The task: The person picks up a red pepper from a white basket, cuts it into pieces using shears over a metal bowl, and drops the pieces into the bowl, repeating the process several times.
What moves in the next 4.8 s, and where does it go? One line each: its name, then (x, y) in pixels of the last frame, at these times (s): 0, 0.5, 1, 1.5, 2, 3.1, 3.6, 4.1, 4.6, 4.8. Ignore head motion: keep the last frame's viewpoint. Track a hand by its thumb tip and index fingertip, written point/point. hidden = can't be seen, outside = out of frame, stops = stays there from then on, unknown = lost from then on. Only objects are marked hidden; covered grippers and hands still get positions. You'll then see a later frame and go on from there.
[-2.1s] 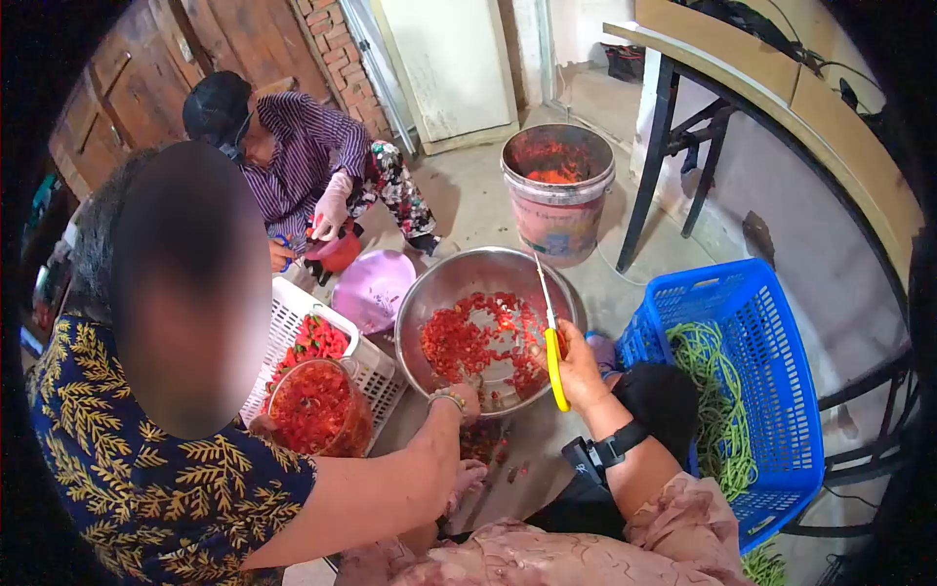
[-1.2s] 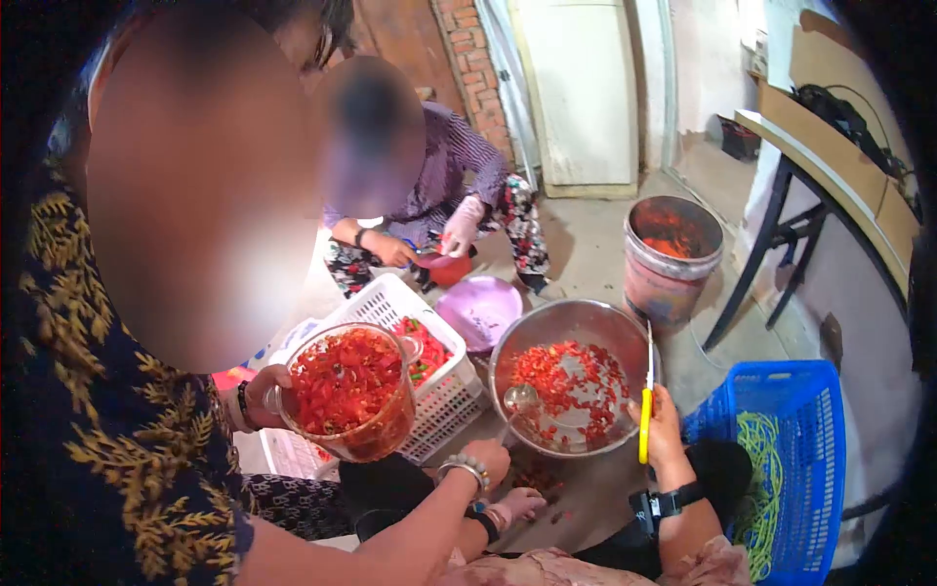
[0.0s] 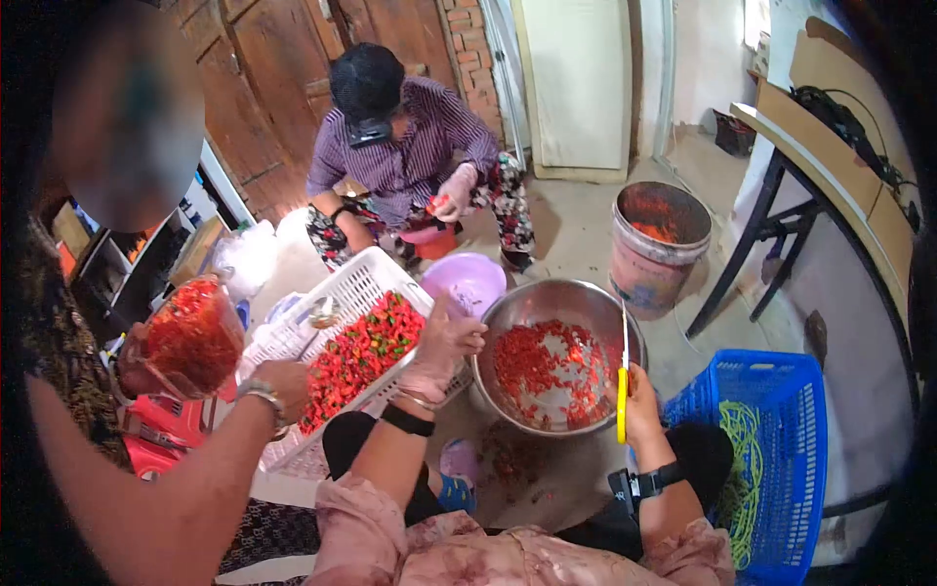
yellow-handled shears: (622, 372) (607, 372) (592, 377) (559, 374) (561, 375) (572, 396) (575, 399) (543, 390) (567, 403) (563, 401)
white plastic basket of peppers: (348, 359) (348, 359) (344, 356) (345, 357) (350, 382) (365, 390) stops
left hand: (469, 321)/(449, 292) (351, 326)/(357, 324) (342, 402)/(336, 397) (327, 436)/(328, 439) (354, 455)/(351, 459) (357, 394)/(358, 394) (389, 362)/(386, 357) (368, 399)/(365, 400) (353, 392)/(352, 391) (343, 386)/(338, 385)
right hand: (605, 386)/(620, 363) (586, 388)/(606, 366) (574, 394)/(590, 372) (549, 389)/(557, 367) (549, 391)/(560, 372) (562, 407)/(568, 398) (567, 411)/(570, 407) (542, 391)/(543, 391) (559, 414)/(564, 409) (554, 415)/(561, 407)

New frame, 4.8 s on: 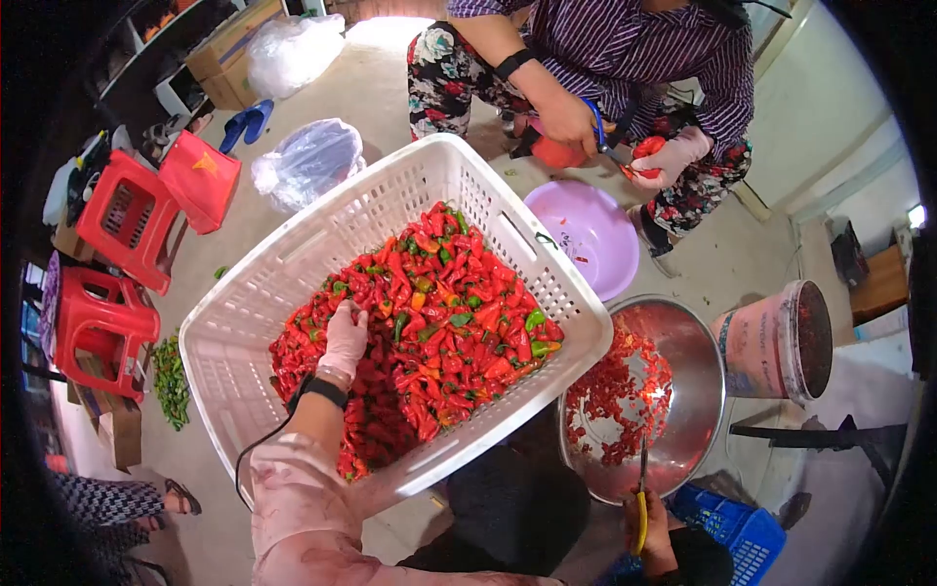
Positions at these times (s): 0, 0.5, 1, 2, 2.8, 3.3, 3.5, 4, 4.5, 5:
yellow-handled shears: (641, 494) (638, 494) (632, 493) (634, 491) (633, 490) (630, 489) (629, 488) stops
handful of red peppers: hidden hidden hidden (492, 340) (428, 341) (434, 339) (471, 317) (448, 327) (386, 406) (350, 331)
left hand: (363, 312)/(356, 308) (461, 349)/(454, 338) (485, 364)/(472, 354) (505, 357)/(508, 341) (437, 348)/(447, 332) (453, 320)/(458, 317) (483, 316)/(482, 311) (455, 332)/(455, 328) (401, 406)/(395, 398) (358, 328)/(353, 314)
right hand: (626, 504)/(633, 494) (620, 506)/(629, 498) (617, 504)/(625, 490) (618, 505)/(625, 490) (617, 504)/(625, 489) (616, 504)/(622, 491) (618, 500)/(624, 486) (614, 503)/(619, 488) (607, 501)/(612, 495) (620, 495)/(622, 489)

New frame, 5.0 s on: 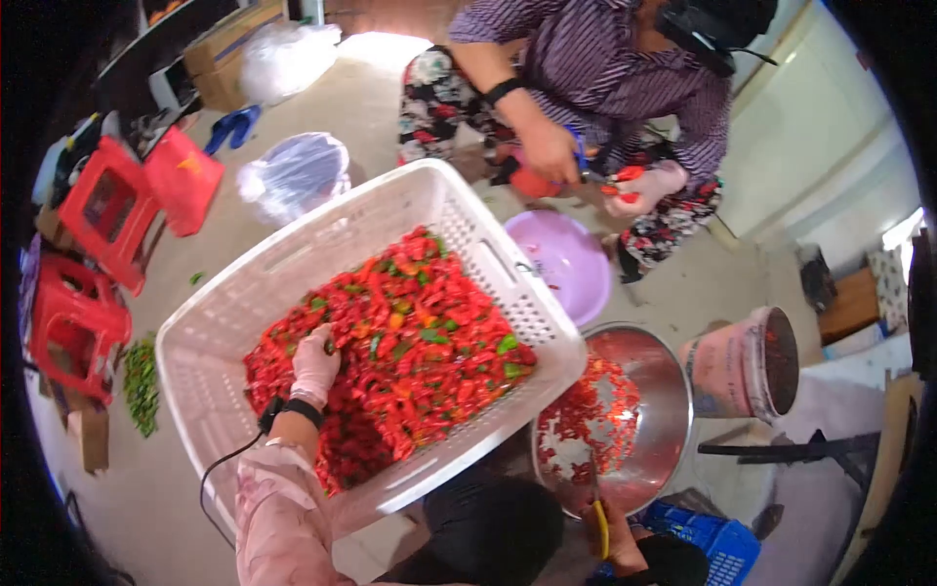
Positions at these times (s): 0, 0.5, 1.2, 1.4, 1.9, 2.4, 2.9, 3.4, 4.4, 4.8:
yellow-handled shears: (597, 500) (596, 499) (599, 509) (601, 505) (596, 506) (593, 505) (591, 505) (593, 503) (611, 531) (613, 535)
handful of red peppers: (329, 349) (326, 362) (305, 378) (341, 375) (328, 384) (337, 392) (346, 370) (333, 387) (370, 454) (400, 488)
left hand: (337, 345)/(332, 331) (320, 339)/(324, 331) (313, 373)/(309, 363) (352, 379)/(342, 371) (335, 375)/(333, 379) (333, 382)/(326, 369) (358, 373)/(344, 364) (335, 361)/(335, 359) (371, 421)/(368, 395) (415, 466)/(412, 428)
right hand: (594, 511)/(596, 505) (584, 511)/(587, 503) (585, 519)/(587, 511) (587, 519)/(588, 509) (582, 521)/(585, 508) (577, 521)/(582, 504) (576, 523)/(580, 512) (576, 518)/(581, 502) (598, 540)/(600, 529) (599, 548)/(603, 535)

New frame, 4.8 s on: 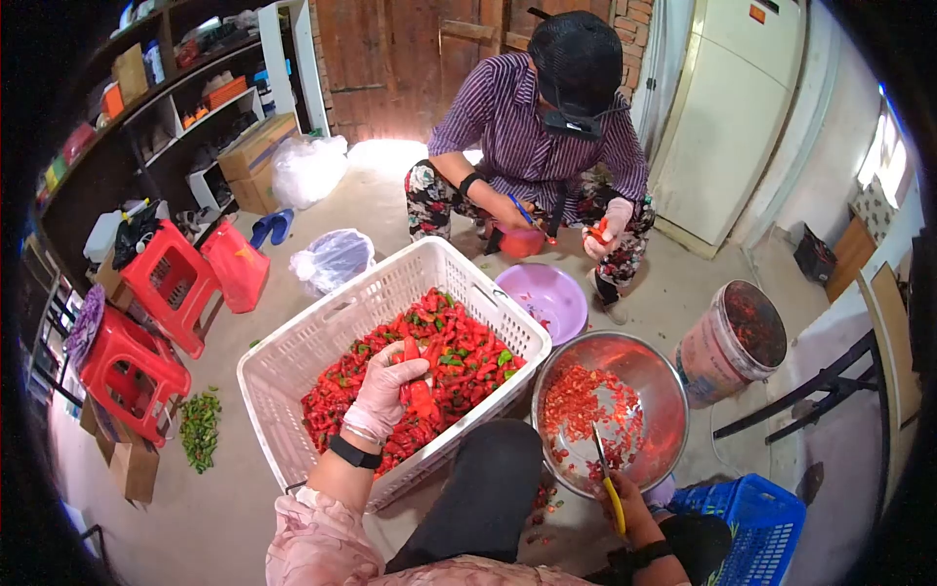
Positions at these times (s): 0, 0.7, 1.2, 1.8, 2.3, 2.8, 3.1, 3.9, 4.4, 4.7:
yellow-handled shears: (606, 478) (623, 486) (640, 497) (628, 497) stops
handful of red peppers: (416, 384) (569, 445) (618, 478) (604, 480) (597, 473) stops
left hand: (423, 363)/(422, 347) (577, 428)/(575, 415) (628, 460)/(625, 451) (616, 462)/(614, 456) (607, 460)/(602, 450) stops
right hand: (596, 491)/(599, 480) (615, 498)/(609, 478) (625, 511)/(635, 489) (615, 508)/(627, 493) (616, 506)/(621, 498) stops

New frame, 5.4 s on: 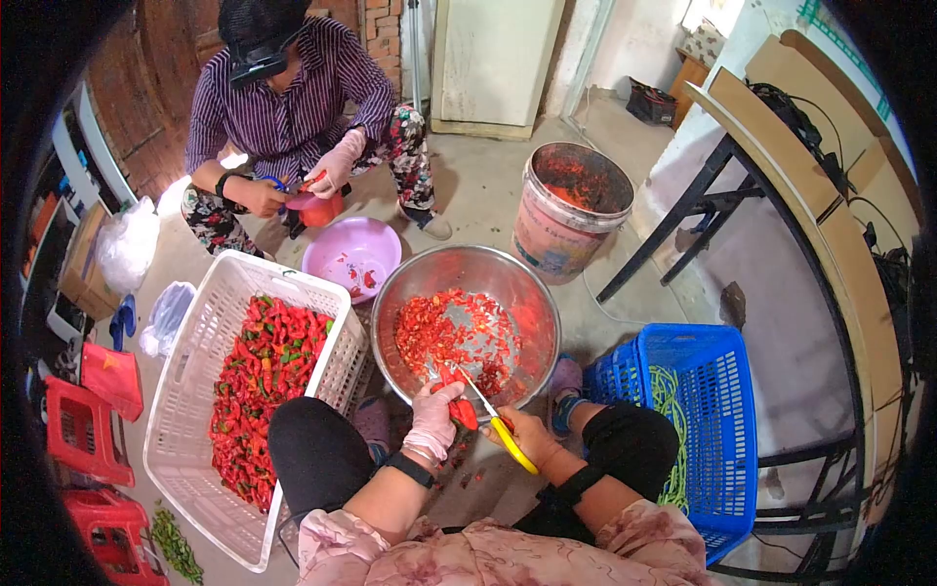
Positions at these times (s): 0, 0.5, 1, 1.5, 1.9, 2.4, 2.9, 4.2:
handful of red peppers: (458, 404) (455, 401) (458, 403) (461, 405) (456, 402) (456, 399) (456, 399) (445, 432)
left hand: (460, 384)/(452, 375) (454, 379)/(451, 371) (460, 383)/(455, 373) (461, 380)/(459, 374) (460, 380)/(455, 372) (461, 379)/(455, 372) (451, 372)/(448, 366) (460, 428)/(457, 419)

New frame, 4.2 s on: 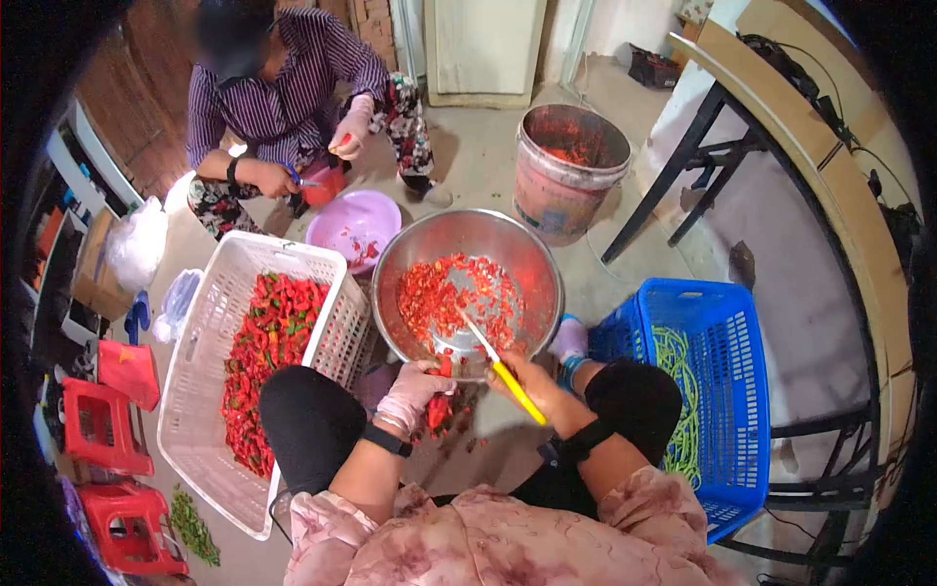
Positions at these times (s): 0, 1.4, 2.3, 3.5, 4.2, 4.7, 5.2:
handful of red peppers: (439, 390) (456, 367) (451, 369) (451, 371) (453, 369) (449, 369) (444, 371)
left hand: (453, 384)/(451, 376) (455, 343)/(454, 340) stops

